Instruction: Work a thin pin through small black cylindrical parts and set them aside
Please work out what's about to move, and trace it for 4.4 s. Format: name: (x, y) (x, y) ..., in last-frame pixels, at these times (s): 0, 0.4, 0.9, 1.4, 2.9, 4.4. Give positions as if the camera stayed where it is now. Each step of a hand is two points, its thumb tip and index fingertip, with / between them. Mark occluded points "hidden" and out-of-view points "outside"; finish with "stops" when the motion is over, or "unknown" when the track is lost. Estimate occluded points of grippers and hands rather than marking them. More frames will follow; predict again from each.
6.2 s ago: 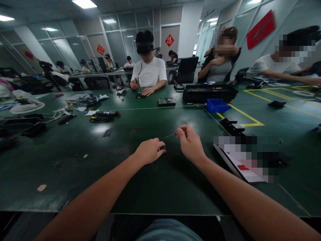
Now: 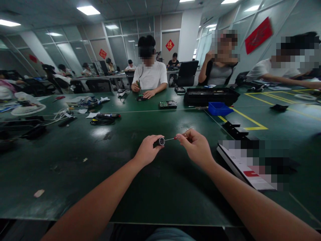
right hand: (177, 135)/(181, 141) (177, 136)/(182, 143) (177, 136)/(178, 141) (179, 134)/(176, 135) (183, 130)/(178, 133) (182, 132)/(179, 135)

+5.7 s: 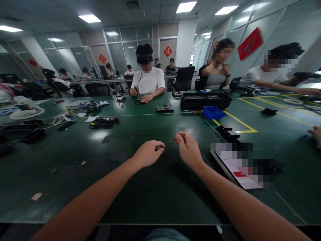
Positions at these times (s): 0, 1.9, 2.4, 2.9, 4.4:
thin metal pin tool with red collar: (173, 141) (170, 143) (169, 144) (168, 145) (167, 154)
right hand: (178, 135)/(175, 137) (174, 137)/(171, 140) (173, 138)/(171, 141) (172, 139)/(170, 142) (168, 142)/(169, 149)

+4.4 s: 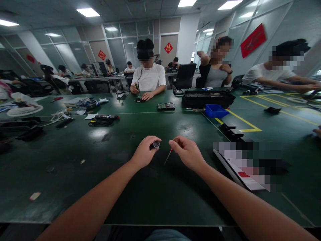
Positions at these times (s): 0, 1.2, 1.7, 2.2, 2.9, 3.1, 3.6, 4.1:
thin metal pin tool with red collar: (170, 153) (170, 143) stops
right hand: (170, 141)/(172, 147) (173, 138)/(181, 150) (170, 145)/(172, 147) (174, 139)/(169, 141) (173, 141)/(170, 138) stops

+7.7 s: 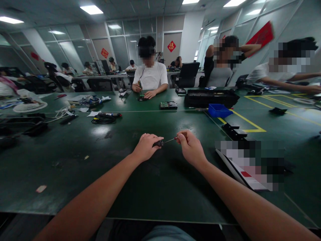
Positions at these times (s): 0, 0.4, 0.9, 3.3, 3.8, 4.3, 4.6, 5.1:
small black cylindrical part: (159, 143) (151, 135) (158, 144) hidden hidden hidden hidden hidden
small black cylindrical part: hidden hidden hidden hidden hidden (46, 141) (113, 132) (165, 144)
left hand: (160, 147)/(164, 139) (156, 138)/(155, 131) (162, 145)/(164, 143) unknown

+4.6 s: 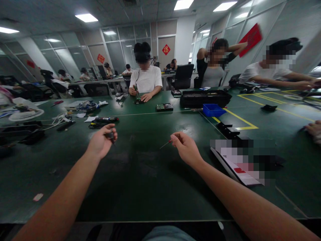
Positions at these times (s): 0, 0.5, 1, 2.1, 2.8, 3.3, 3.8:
small black cylindrical part: (110, 136) (161, 146) (158, 146) stops
left hand: (112, 131)/(113, 126) (166, 152)/(166, 144) (161, 152)/(164, 142) (159, 150)/(162, 141) stops
right hand: (172, 136)/(170, 139) (172, 136)/(173, 142) (182, 131)/(178, 132) (173, 140)/(170, 137) (175, 136)/(171, 134) (180, 130)/(176, 135) (177, 132)/(174, 134)

